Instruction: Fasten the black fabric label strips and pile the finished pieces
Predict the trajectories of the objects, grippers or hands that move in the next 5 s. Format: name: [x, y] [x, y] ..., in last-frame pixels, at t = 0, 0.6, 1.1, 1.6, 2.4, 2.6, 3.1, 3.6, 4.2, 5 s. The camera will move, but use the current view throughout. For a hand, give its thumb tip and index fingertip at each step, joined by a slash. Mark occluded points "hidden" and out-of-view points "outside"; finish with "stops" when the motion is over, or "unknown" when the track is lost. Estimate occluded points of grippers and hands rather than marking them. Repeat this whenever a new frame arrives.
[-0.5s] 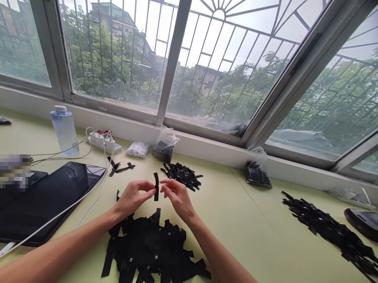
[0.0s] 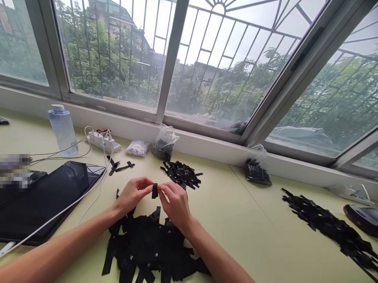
black fabric label strip: [155, 190] [155, 190] [158, 189] [156, 188] [157, 188] [157, 188] [156, 192] [159, 191] [157, 195] [163, 190]
left hand: [156, 187]/[157, 188] [158, 189]/[158, 191] [157, 189]/[160, 188] [157, 190]/[159, 189] [157, 189]/[161, 187] [157, 189]/[161, 188] [157, 193]/[157, 198] [155, 191]/[157, 194] [151, 192]/[153, 196] [154, 192]/[158, 195]
right hand: [160, 190]/[156, 189] [161, 190]/[155, 191] [161, 191]/[156, 190] [160, 191]/[154, 190] [161, 192]/[156, 194] [161, 192]/[155, 194] [160, 196]/[159, 202] [163, 196]/[164, 197] [163, 194]/[161, 193] [165, 192]/[165, 191]

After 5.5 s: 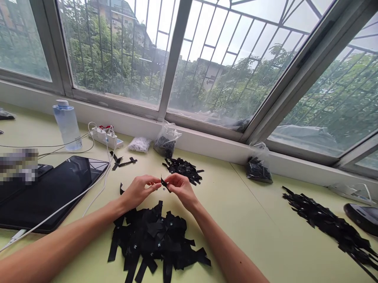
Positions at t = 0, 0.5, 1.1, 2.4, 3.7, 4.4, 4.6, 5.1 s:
black fabric label strip: [165, 184] [157, 178] [155, 179] [161, 181] [156, 181] [153, 182] [158, 185] [160, 186]
left hand: [161, 185]/[163, 184] [158, 178]/[157, 179] [155, 175]/[156, 176] [159, 183]/[161, 182] [155, 178]/[155, 178] [153, 178]/[154, 176] [158, 184]/[157, 184] [161, 185]/[160, 186]
right hand: [168, 187]/[165, 183] [162, 182]/[161, 183] [159, 188]/[158, 190] [163, 181]/[162, 181] [165, 190]/[166, 191] [163, 186]/[165, 187] [162, 182]/[165, 183] [163, 179]/[165, 182]

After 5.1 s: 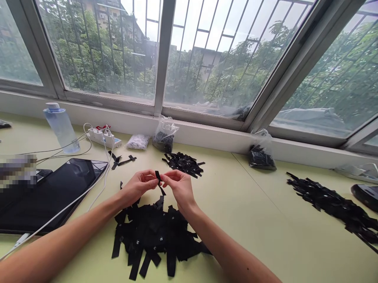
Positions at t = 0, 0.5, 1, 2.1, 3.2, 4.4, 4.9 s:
black fabric label strip: [159, 182] [160, 182] [158, 174] [159, 175] [188, 171] hidden hidden
left hand: [160, 181]/[160, 181] [161, 181]/[160, 180] [159, 179]/[161, 175] [158, 179]/[159, 179] [147, 167]/[147, 168] [153, 184]/[153, 188] [155, 180]/[155, 180]
right hand: [161, 175]/[164, 177] [162, 174]/[163, 177] [158, 178]/[161, 174] [161, 176]/[163, 177] [189, 165]/[186, 157] [157, 189]/[156, 187] [159, 186]/[157, 182]

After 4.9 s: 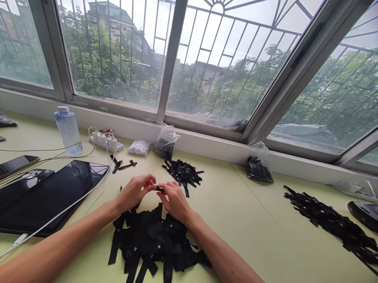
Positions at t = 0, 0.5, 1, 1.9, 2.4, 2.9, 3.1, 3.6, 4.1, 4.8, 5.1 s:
black fabric label strip: [159, 189] [158, 187] [158, 187] [158, 186] [162, 181] [158, 183] [159, 182] [160, 185] stops
left hand: [155, 186]/[155, 186] [155, 187]/[150, 188] [154, 183]/[154, 183] [157, 187]/[157, 187] [158, 187]/[160, 188] [157, 186]/[154, 194] [157, 187]/[154, 194] [156, 188]/[160, 189] [156, 189]/[161, 191] [156, 191]/[151, 201] [156, 190]/[155, 196]
right hand: [158, 193]/[156, 188] [160, 192]/[157, 192] [157, 193]/[159, 193] [160, 190]/[156, 192] [165, 185]/[161, 184] [163, 189]/[157, 186] [162, 189]/[158, 186] [161, 188]/[158, 186] [160, 190]/[157, 185] [160, 190]/[161, 197] [161, 188]/[160, 195]

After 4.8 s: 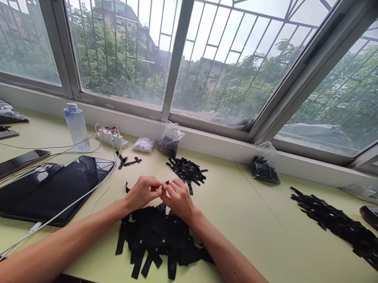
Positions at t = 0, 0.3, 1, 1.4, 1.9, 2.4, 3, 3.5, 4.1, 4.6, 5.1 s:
left hand: [161, 188]/[156, 197] [160, 187]/[159, 193] [155, 183]/[160, 182] [157, 184]/[161, 184] [157, 179]/[161, 179] [157, 176]/[160, 176] [157, 177]/[162, 176] [156, 178]/[159, 181] [160, 183]/[162, 186] [162, 187]/[163, 188] [161, 185]/[164, 183]
right hand: [164, 187]/[165, 194] [165, 185]/[165, 192] [167, 183]/[163, 184] [168, 184]/[162, 178] [173, 181]/[165, 176] [167, 183]/[164, 182] [171, 180]/[168, 180] [170, 181]/[166, 182] [169, 181]/[166, 185] [166, 185]/[163, 187] [165, 187]/[159, 185]

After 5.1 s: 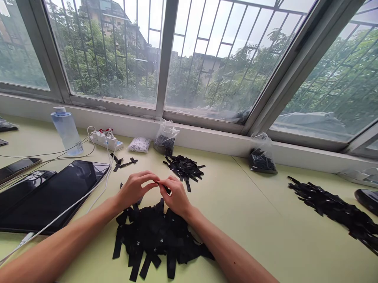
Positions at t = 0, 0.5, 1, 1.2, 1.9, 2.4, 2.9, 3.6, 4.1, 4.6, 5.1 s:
black fabric label strip: [164, 186] [164, 186] [164, 184] [161, 178] [156, 179] [155, 178] [157, 182] [156, 182] [157, 186] stops
left hand: [157, 184]/[160, 182] [157, 183]/[159, 183] [157, 181]/[158, 184] [154, 179]/[155, 182] [152, 178]/[151, 175] [151, 179]/[149, 173] [155, 182]/[150, 178] [154, 181]/[150, 178] [155, 186]/[151, 181] stops
right hand: [161, 186]/[156, 185] [161, 186]/[156, 184] [162, 183]/[158, 183] [165, 182]/[161, 180] [163, 185]/[163, 188] [165, 187]/[165, 188] [166, 187]/[164, 188] [163, 180]/[163, 182] [162, 183]/[161, 184] [162, 183]/[161, 185] [164, 185]/[164, 186]

